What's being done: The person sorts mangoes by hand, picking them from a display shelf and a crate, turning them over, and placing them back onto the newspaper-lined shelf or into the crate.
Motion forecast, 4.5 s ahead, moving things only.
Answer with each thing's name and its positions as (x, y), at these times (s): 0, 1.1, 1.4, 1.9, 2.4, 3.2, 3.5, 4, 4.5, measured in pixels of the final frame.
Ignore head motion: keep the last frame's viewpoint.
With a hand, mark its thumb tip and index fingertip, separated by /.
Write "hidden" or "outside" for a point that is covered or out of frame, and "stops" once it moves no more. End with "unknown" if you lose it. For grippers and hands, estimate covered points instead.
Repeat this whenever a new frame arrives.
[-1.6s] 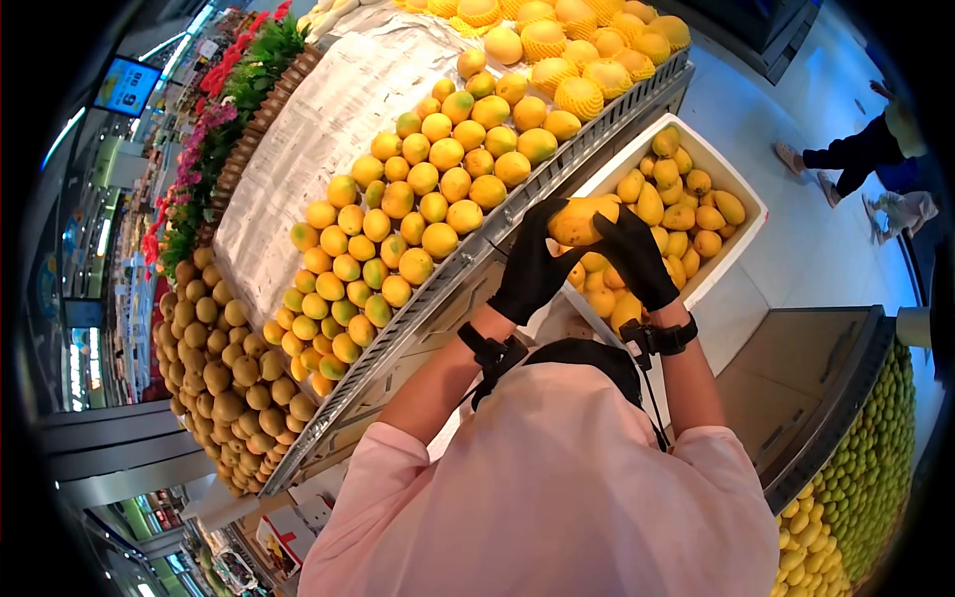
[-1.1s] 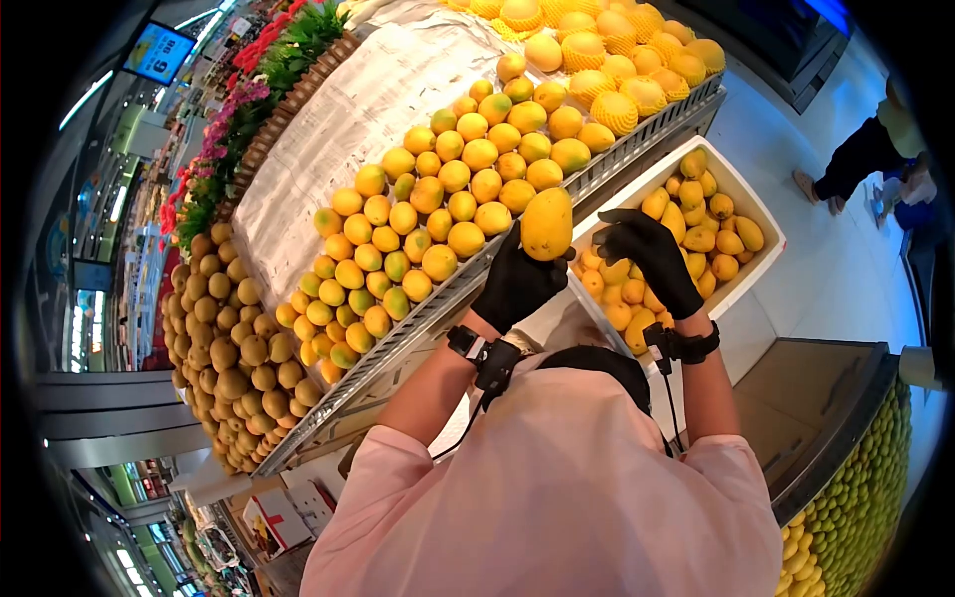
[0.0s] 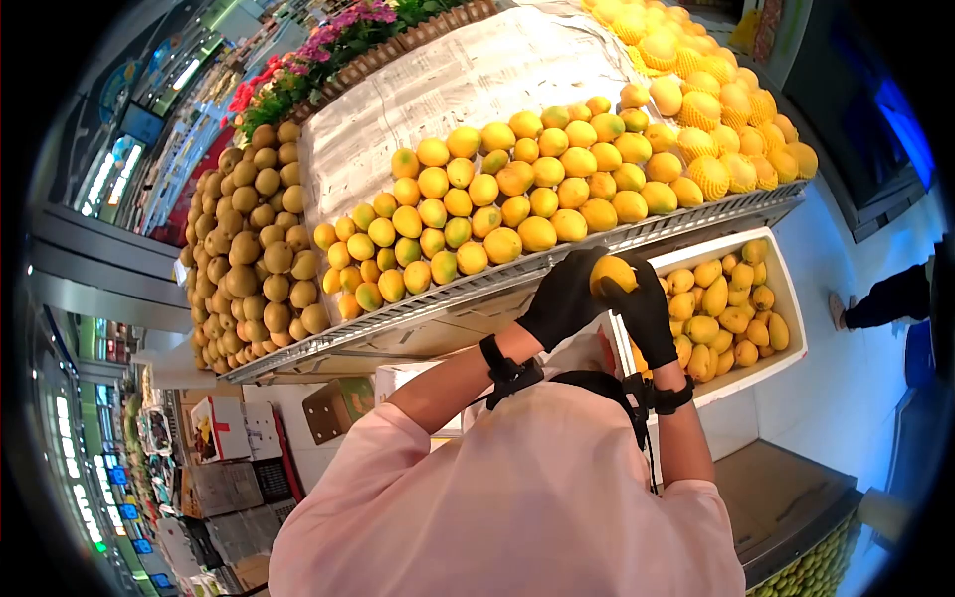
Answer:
yellow-orange mango: (612, 276) (359, 180) (375, 172) (384, 177) stops
left hand: (616, 299)/(608, 253) (369, 192)/(358, 168) (382, 184)/(378, 164) (389, 189)/(388, 170) (368, 182)/(366, 163) (439, 197)/(443, 183) (474, 210)/(483, 211) (521, 270)/(527, 278) (536, 281)/(538, 281)
right hand: (603, 284)/(619, 261) (529, 244)/(525, 240) (524, 258)/(523, 255) (528, 253)/(524, 251) (555, 262)/(552, 258) (649, 339)/(643, 337) (685, 363)/(682, 358) (699, 347)/(694, 344) (752, 285)/(745, 292)

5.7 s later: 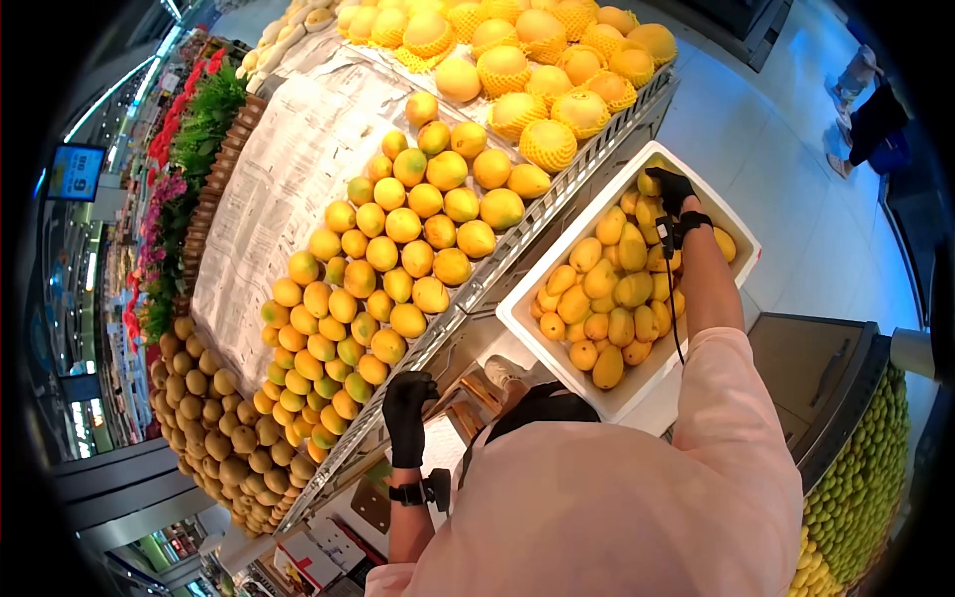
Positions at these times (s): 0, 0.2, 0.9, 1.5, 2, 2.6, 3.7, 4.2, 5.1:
green-tinged yellow mango: (649, 182) (652, 190) (572, 310) (486, 337) (481, 341) (460, 357) (242, 368) (256, 355) (265, 352)
left hand: (422, 384)/(422, 377) (430, 379)/(432, 373) (516, 345)/(515, 323) (497, 369)/(493, 338) (491, 374)/(486, 339) (452, 370)/(459, 350) (247, 376)/(229, 367) (261, 362)/(242, 352) (268, 360)/(251, 348)
right hand: (646, 172)/(648, 175) (664, 188)/(654, 187) (591, 316)/(576, 291) (543, 331)/(538, 310) (516, 344)/(516, 325) (472, 389)/(466, 333) (388, 364)/(381, 337) (375, 372)/(375, 350) (371, 373)/(374, 356)

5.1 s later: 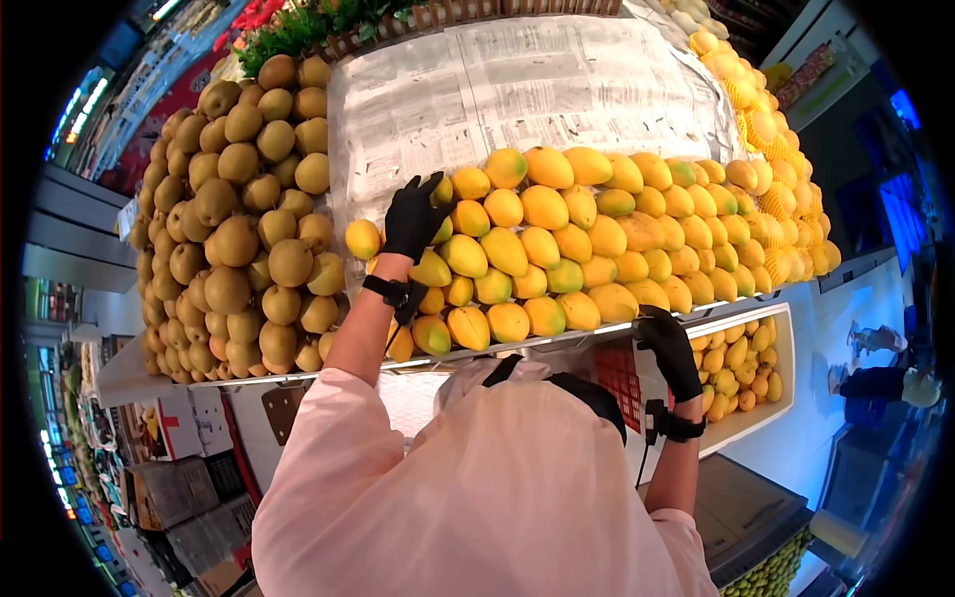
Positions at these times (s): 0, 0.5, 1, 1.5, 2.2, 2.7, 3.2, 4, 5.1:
yellow mango: hidden hidden (724, 379) (724, 379) (724, 379) (724, 379) (704, 353) (729, 363) (740, 350)
left hand: (454, 203)/(438, 172) (454, 205)/(449, 190) (543, 263)/(545, 254) (640, 293)/(639, 293) (680, 335)/(678, 337) (659, 362)/(655, 364) (636, 375)/(634, 376) (653, 356)/(649, 359) (755, 382)/(745, 348)
right hand: (642, 326)/(640, 311) (649, 336)/(644, 335) (675, 364)/(669, 357) (695, 406)/(693, 406) (713, 415)/(711, 413) (715, 377)/(724, 376) (704, 354)/(719, 355) (749, 380)/(743, 367) (743, 381)/(774, 360)

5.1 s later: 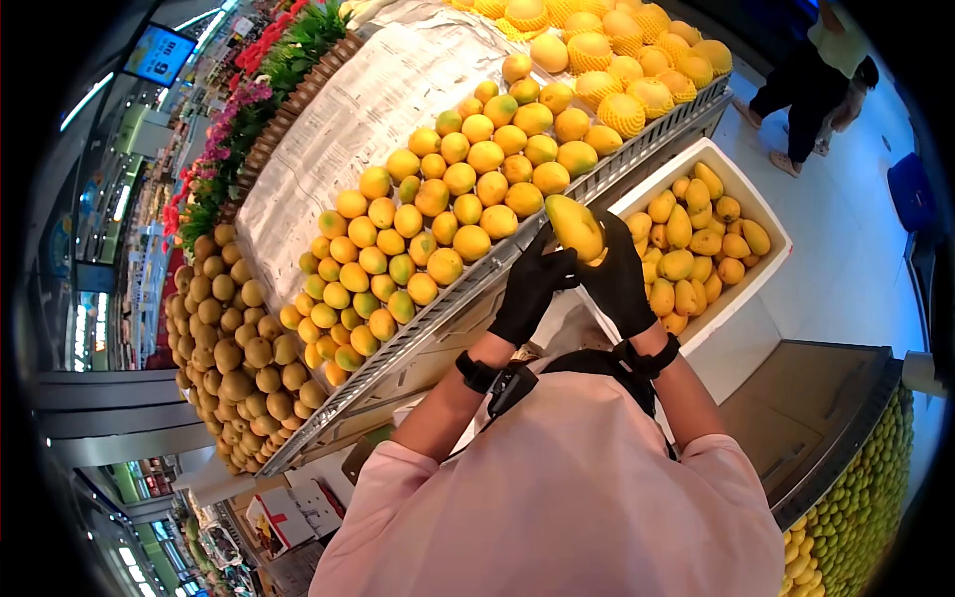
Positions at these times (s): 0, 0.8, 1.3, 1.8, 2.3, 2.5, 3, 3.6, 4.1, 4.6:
yellow mango: (575, 228) (542, 254) (555, 266) (527, 266) (490, 264) (493, 274) (462, 281) (302, 281) (257, 293) (269, 286)
left hand: (567, 254)/(553, 226) (553, 289)/(519, 230) (557, 310)/(524, 240) (532, 290)/(515, 245) (512, 299)/(504, 272) (504, 302)/(495, 272) (461, 297)/(454, 258) (308, 289)/(316, 274) (270, 291)/(259, 283) (284, 285)/(268, 276)
right hand: (570, 261)/(597, 212) (561, 278)/(559, 237) (568, 283)/(555, 241) (565, 258)/(555, 238) (550, 263)/(534, 247) (539, 271)/(527, 256) (496, 276)/(489, 259) (441, 265)/(435, 251) (425, 270)/(423, 258) (427, 257)/(424, 246)

